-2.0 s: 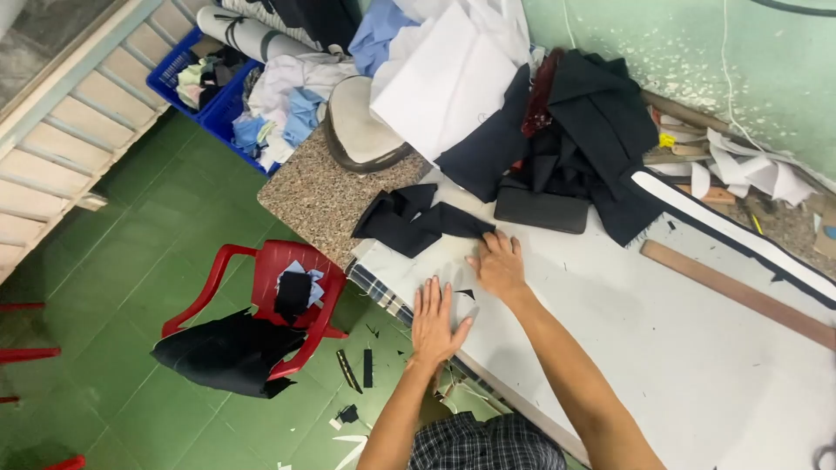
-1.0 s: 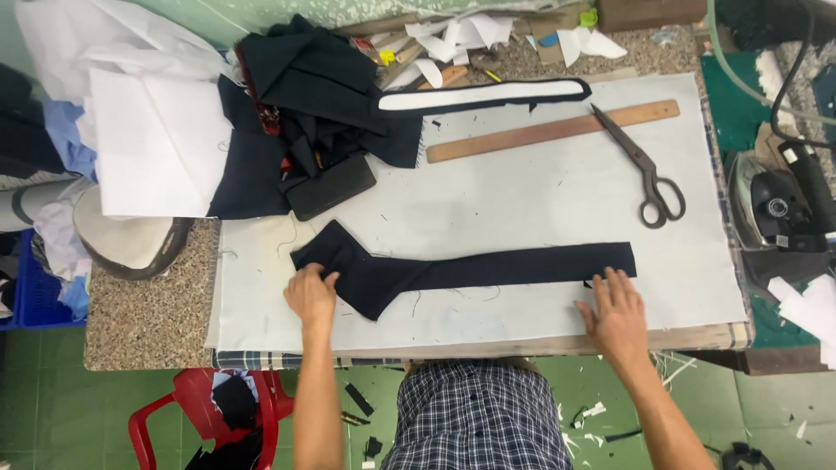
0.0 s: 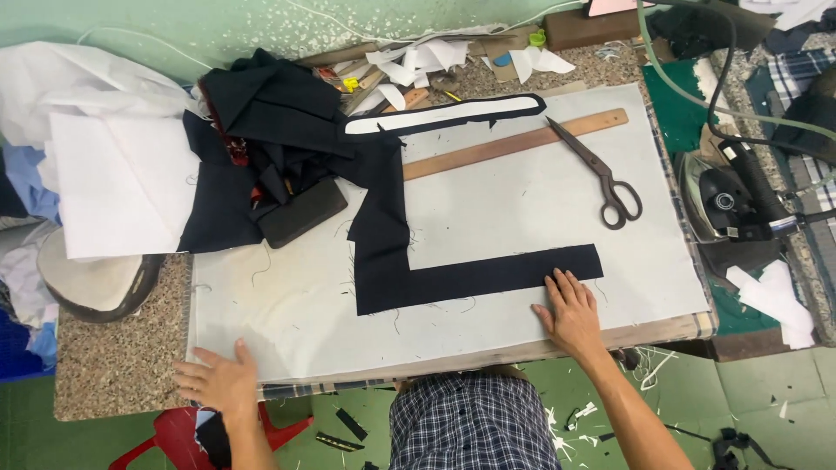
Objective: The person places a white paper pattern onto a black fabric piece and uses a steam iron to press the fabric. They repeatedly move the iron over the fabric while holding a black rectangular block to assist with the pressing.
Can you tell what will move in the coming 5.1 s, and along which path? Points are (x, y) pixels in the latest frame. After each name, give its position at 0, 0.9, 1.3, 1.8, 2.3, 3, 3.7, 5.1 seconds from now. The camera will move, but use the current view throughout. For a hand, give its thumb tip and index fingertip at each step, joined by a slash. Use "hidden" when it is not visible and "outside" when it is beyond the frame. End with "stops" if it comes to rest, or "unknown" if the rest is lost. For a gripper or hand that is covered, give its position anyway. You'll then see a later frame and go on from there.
black L-shaped fabric piece: (438, 282) (422, 296) (315, 127) (411, 243) (402, 252) (392, 303) (413, 300) (411, 297)
left hand: (237, 339)/(187, 351) (341, 284)/(314, 255) (160, 132)/(141, 107) (344, 278)/(340, 265) (342, 277)/(337, 266) (487, 338)/(483, 302) (373, 265)/(361, 254) (388, 331)/(377, 304)
right hand: (535, 307)/(547, 277) (547, 300)/(530, 286) (604, 113)/(578, 94) (452, 340)/(449, 309) (498, 238)/(509, 214) (531, 306)/(535, 274) (524, 301)/(529, 275) (553, 284)/(563, 291)

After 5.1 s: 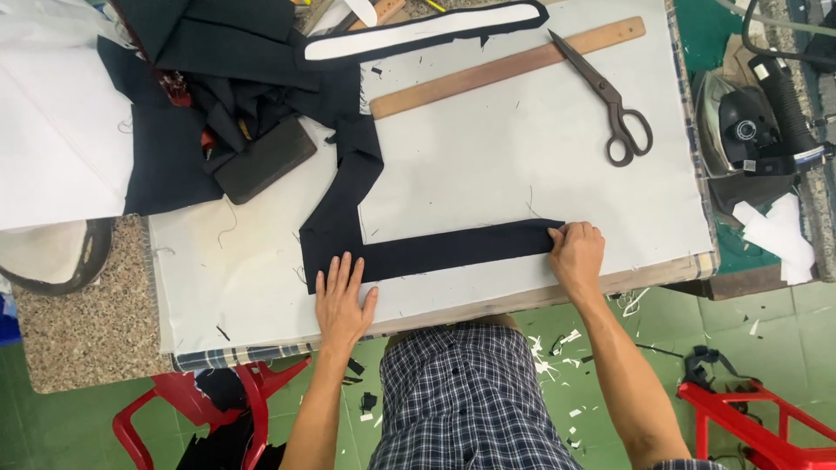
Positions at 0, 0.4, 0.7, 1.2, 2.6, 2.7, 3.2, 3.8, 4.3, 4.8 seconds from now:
white paper pattern strip: hidden hidden hidden hidden (418, 125) (417, 169) (423, 203) (388, 183) stops
white paper pattern strip: hidden hidden hidden hidden hidden hidden hidden hidden (353, 4) (348, 41)
left hand: (377, 288)/(362, 260) (381, 284)/(368, 260) (361, 232)/(342, 209) (363, 240)/(326, 214) (397, 216)/(412, 210) (392, 195)/(437, 183) (292, 207)/(317, 200) (228, 214)/(243, 180) (289, 213)/(288, 202) (362, 185)/(388, 177)
right hand: (551, 228)/(561, 236) (544, 229)/(559, 218) (508, 235)/(513, 225) (498, 207)/(501, 195) (425, 180)/(419, 172) (431, 216)/(417, 199) (535, 196)/(526, 199) (476, 164)/(462, 147) (352, 16)/(372, 24) (384, 114)/(392, 101)

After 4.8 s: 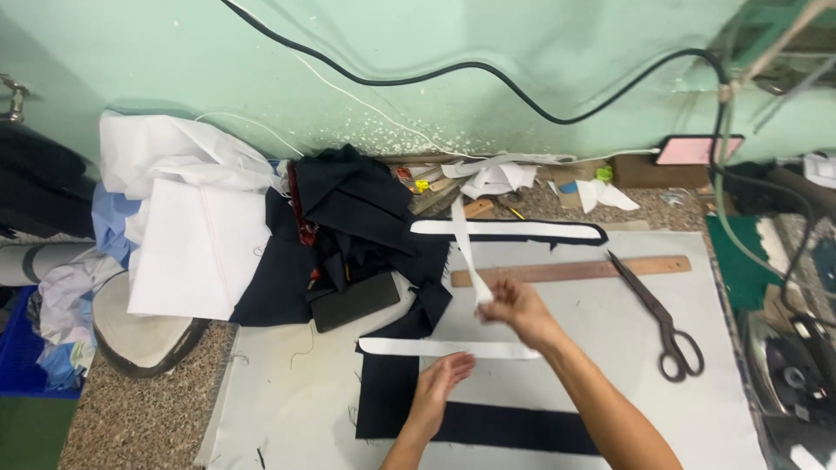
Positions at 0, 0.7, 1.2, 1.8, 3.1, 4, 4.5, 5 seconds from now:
white paper pattern strip: (451, 349) (451, 349) (451, 349) (451, 349) (451, 349) (451, 349) (451, 349) (469, 302)
white paper pattern strip: (465, 248) (484, 272) (478, 277) (479, 384) (493, 431) (498, 429) (487, 430) (499, 429)
left hand: (447, 360)/(468, 355) (425, 426)/(443, 421) (445, 443)/(461, 439) (474, 464)/(430, 434) outside/(497, 445) outside/(422, 431) (435, 462)/(414, 426) (433, 461)/(411, 421)
right hand: (481, 307)/(489, 298) (495, 313)/(524, 310) (496, 332)/(514, 327) (494, 438)/(489, 432) (569, 469)/(580, 436) (557, 468)/(567, 436) (546, 446)/(550, 421) (535, 314)/(539, 293)

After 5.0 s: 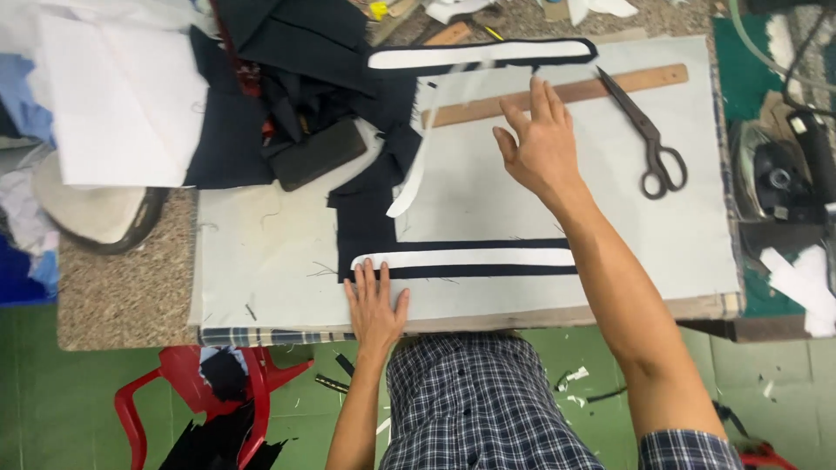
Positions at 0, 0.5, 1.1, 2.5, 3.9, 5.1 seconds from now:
steam iron: (776, 175) (776, 175) (776, 175) (776, 175) (594, 245) (528, 256)
left hand: (407, 291)/(382, 260) (424, 293)/(404, 267) (435, 291)/(411, 260) (429, 292)/(407, 263) (471, 291)/(450, 261) (369, 275)/(332, 260)
right hand: (499, 129)/(503, 103) (564, 272)/(576, 246) (558, 277)/(565, 254) (553, 279)/(570, 253) (588, 264)/(582, 232) (522, 266)/(527, 244)

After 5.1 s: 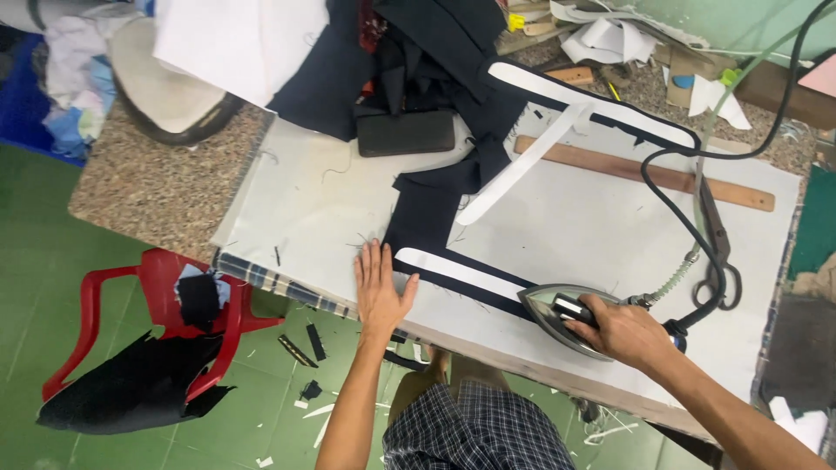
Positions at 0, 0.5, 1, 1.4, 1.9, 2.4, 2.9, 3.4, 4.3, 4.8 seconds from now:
black rectangular block: (405, 133) (405, 133) (405, 133) (405, 133) (405, 133) (405, 133) (405, 133) (410, 133) (297, 222) (298, 222)
left hand: (417, 274)/(388, 245) (411, 312)/(399, 278) outside/(444, 456) outside/(325, 414) outside outside (413, 267)/(406, 254) (421, 172)/(417, 140) (323, 237)/(306, 198) (324, 236)/(308, 197)

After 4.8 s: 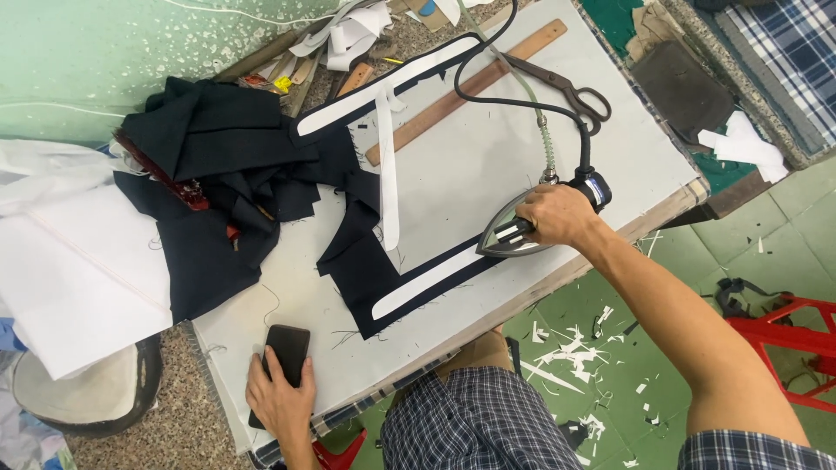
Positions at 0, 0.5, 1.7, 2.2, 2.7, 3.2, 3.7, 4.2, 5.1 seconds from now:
steam iron: (528, 223) (528, 223) (560, 215) (546, 217) (493, 246) (493, 242) (482, 239) (485, 237) (474, 240)
black rectangular block: (280, 373) (280, 371) (627, 308) (638, 250) (593, 206) (579, 209) (567, 208) stops
left hand: (307, 361)/(267, 349) (306, 362)/(268, 349) (608, 296)/(587, 298) (667, 248)/(623, 243) (615, 199)/(613, 177) (623, 212)/(604, 202) (462, 348)/(459, 350) (406, 328)/(391, 319) (422, 309)/(389, 297)
right hand: (527, 234)/(533, 220) (520, 222)/(528, 219) (551, 234)/(543, 213) (533, 232)/(531, 210) (483, 267)/(478, 242) (480, 263)/(475, 239) (479, 261)/(456, 236) (528, 221)/(500, 219) (477, 259)/(455, 242)

